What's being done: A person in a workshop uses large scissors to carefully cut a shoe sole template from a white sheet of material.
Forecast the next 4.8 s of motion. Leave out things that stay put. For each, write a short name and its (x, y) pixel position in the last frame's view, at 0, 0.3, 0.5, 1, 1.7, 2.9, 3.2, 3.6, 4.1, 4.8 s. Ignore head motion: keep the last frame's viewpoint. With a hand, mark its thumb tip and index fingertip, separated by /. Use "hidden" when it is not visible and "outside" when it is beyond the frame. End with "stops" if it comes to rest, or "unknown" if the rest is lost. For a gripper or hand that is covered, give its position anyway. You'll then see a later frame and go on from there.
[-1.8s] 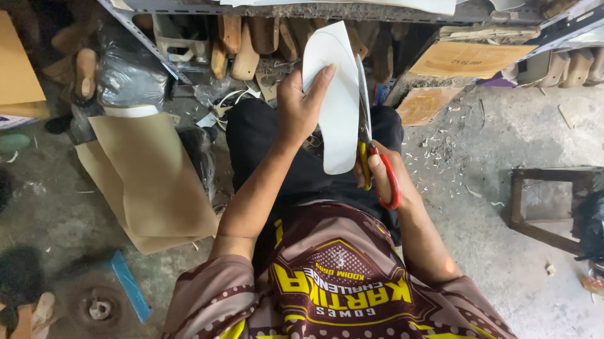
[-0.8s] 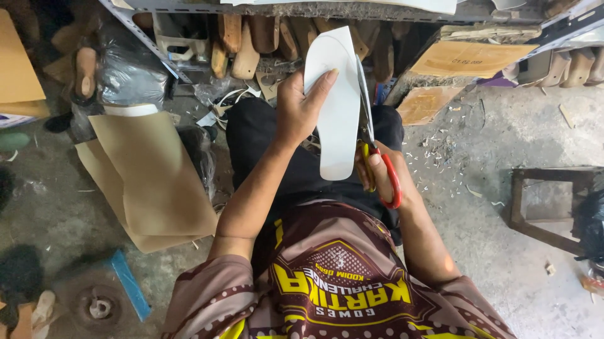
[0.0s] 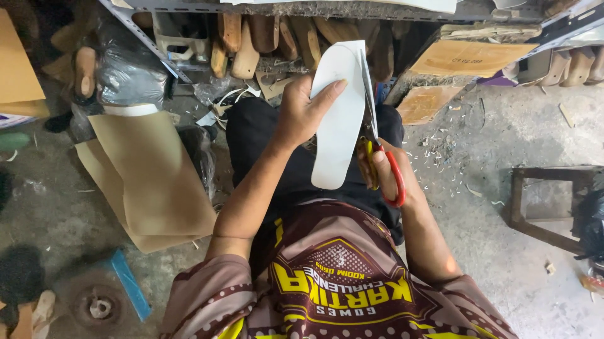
white shoe sole template: (340, 114) (340, 125) (339, 126) (335, 131) (334, 130) (327, 136) (325, 137) (320, 140) (312, 143) (302, 141)
left hand: (342, 81)/(331, 100) (355, 92)/(341, 110) (354, 93)/(339, 110) (355, 100)/(341, 118) (352, 88)/(343, 106) (349, 91)/(340, 113) (344, 96)/(331, 117) (341, 98)/(335, 117) (337, 102)/(327, 120) (330, 108)/(315, 122)
right hand: (375, 151)/(357, 162) (376, 156)/(362, 157) (378, 154)/(362, 159) (380, 154)/(361, 157) (378, 153)/(362, 161) (378, 158)/(363, 161) (379, 159)/(366, 163) (379, 158)/(366, 166) (379, 158)/(370, 166) (379, 162)/(376, 172)

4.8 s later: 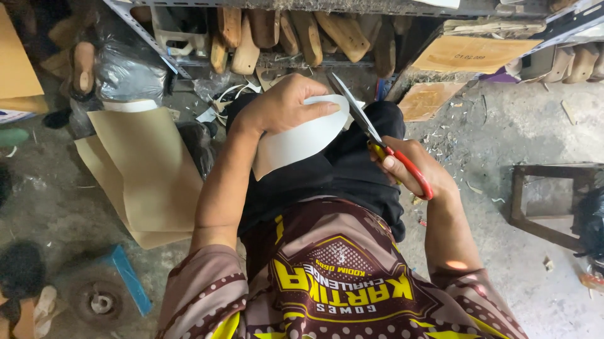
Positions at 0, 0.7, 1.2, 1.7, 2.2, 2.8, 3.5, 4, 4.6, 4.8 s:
large scissors with red and yellow handles: (376, 140) (386, 112) (422, 86) (410, 90) (372, 119) (369, 116) (368, 117) (369, 116) stops
white shoe sole template: (304, 137) (335, 126) (344, 124) (318, 117) (286, 82) (288, 88) (290, 91) (290, 91) (282, 89) (277, 87)
left hand: (332, 103)/(317, 117) (353, 89)/(357, 93) (336, 87)/(352, 87) (356, 102)/(368, 86) (333, 67)/(346, 66) (332, 73)/(326, 61) (335, 77)/(326, 66) (336, 76)/(326, 69) (317, 74)/(328, 69) (324, 73)/(335, 67)
right hand: (382, 159)/(378, 169) (347, 130)/(351, 123) (375, 90)/(382, 84) (366, 90)/(379, 88) (373, 139)/(347, 132) (367, 134)/(345, 133) (364, 135)/(346, 133) (365, 129)/(349, 135) (369, 129)/(355, 143) (372, 127)/(361, 140)

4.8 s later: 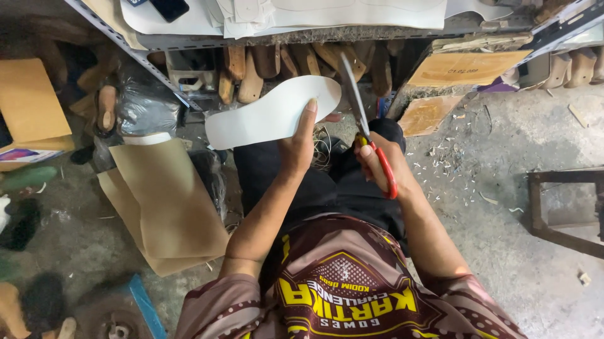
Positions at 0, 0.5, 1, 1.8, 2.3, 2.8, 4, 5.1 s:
large scissors with red and yellow handles: (365, 136) (406, 103) (431, 116) (420, 127) (415, 121) (408, 127) (342, 121) (350, 145)
white shoe sole template: (273, 115) (311, 122) (358, 87) outside outside outside hidden hidden
white sheet with traced sole outline: hidden hidden hidden hidden hidden hidden (297, 116) (254, 53)
left hand: (314, 100)/(324, 93) (287, 125)/(296, 132) (333, 85)/(336, 73) outside outside outside (303, 127)/(300, 129) (295, 70)/(291, 73)
right hand: (364, 145)/(356, 157) (370, 116)/(378, 112) (410, 118)/(402, 127) (402, 132)/(399, 139) (396, 128)/(393, 135) (392, 134)/(388, 139) (321, 136)/(326, 150) (349, 158)/(332, 160)

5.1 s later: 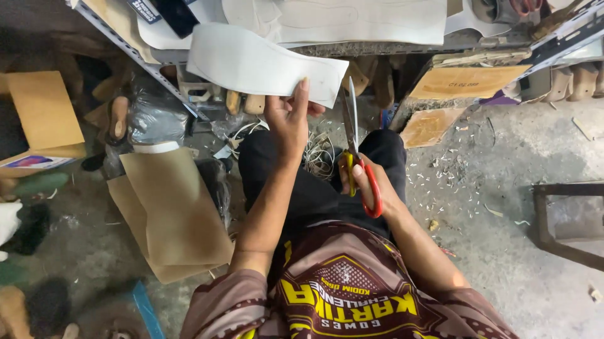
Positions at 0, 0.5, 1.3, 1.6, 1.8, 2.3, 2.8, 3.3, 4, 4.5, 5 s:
large scissors with red and yellow handles: (355, 153) (361, 139) (367, 140) (367, 140) (367, 142) (368, 146) (368, 148) (365, 154) (360, 157) stops
white sheet with traced sole outline: (266, 66) (276, 89) (278, 97) (277, 97) (275, 94) (282, 78) (285, 76) (286, 70) (296, 65) stops
left hand: (304, 81)/(300, 84) (321, 91)/(330, 93) (329, 105)/(340, 111) (328, 103)/(339, 109) (327, 101)/(337, 107) (328, 102)/(333, 111) (326, 101)/(328, 107) (321, 102)/(321, 106) (314, 99)/(314, 83) stops
right hand: (354, 164)/(337, 167) (358, 152)/(341, 164) (370, 154)/(344, 153) (371, 156)/(346, 157) (373, 155)/(346, 160) (372, 162)/(346, 159) (373, 164)/(348, 165) (369, 168)/(346, 172) (366, 177)/(340, 175) (367, 172)/(343, 172) (362, 173)/(346, 181)

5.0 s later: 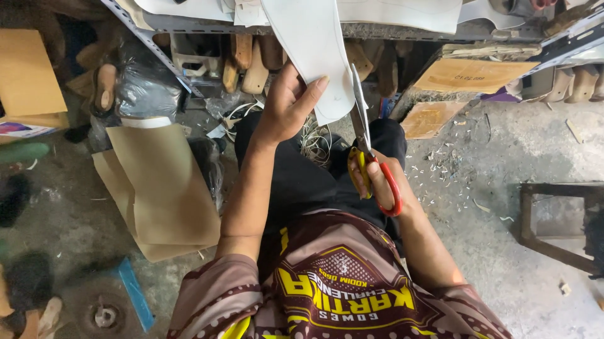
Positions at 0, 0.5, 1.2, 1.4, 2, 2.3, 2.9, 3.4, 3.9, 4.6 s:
large scissors with red and yellow handles: (365, 147) (363, 148) (364, 147) (363, 148) (366, 150) (367, 149) (368, 150) (367, 152) (372, 159) (380, 168)
white sheet with traced sole outline: (312, 40) (329, 38) (330, 41) (326, 42) (332, 60) (330, 59) (329, 60) (326, 67) (324, 72) (334, 85)
left hand: (323, 82)/(325, 63) (329, 75)/(329, 86) (328, 76)/(335, 71) (325, 78)/(331, 73) (340, 69)/(341, 65) (339, 71)/(339, 70) (338, 74)/(338, 65) (338, 78)/(336, 67) (336, 74)/(336, 77) (347, 86)/(344, 88)
right hand: (372, 164)/(351, 170) (368, 164)/(347, 169) (365, 158)/(346, 171) (362, 159)/(345, 171) (372, 164)/(350, 172) (372, 163)/(351, 170) (372, 160)/(353, 170) (363, 159)/(352, 170) (360, 159)/(356, 185) (352, 152)/(352, 186)

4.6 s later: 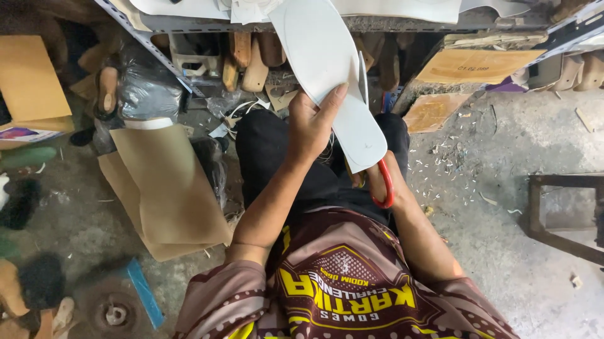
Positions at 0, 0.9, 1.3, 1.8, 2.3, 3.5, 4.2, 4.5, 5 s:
large scissors with red and yellow handles: (380, 166) (386, 168) (388, 168) (372, 108) (371, 111) (377, 134) (375, 128) stops
white sheet with traced sole outline: (330, 83) (334, 85) (332, 83) (342, 98) (341, 99) (343, 108) stops
left hand: (344, 84)/(341, 86) (351, 91)/(347, 91) (347, 90)/(346, 90) (330, 76)/(328, 88) (331, 74)/(330, 90) (337, 81)/(334, 96) (332, 79)/(331, 84) (330, 81)/(330, 84) (334, 83)/(333, 89)
right hand: (352, 151)/(353, 185) (359, 155)/(356, 176) (349, 164)/(353, 181) (354, 160)/(357, 176) (357, 162)/(360, 177) (372, 153)/(375, 168) (364, 155)/(366, 163) (364, 155)/(364, 160) (367, 154)/(370, 165)

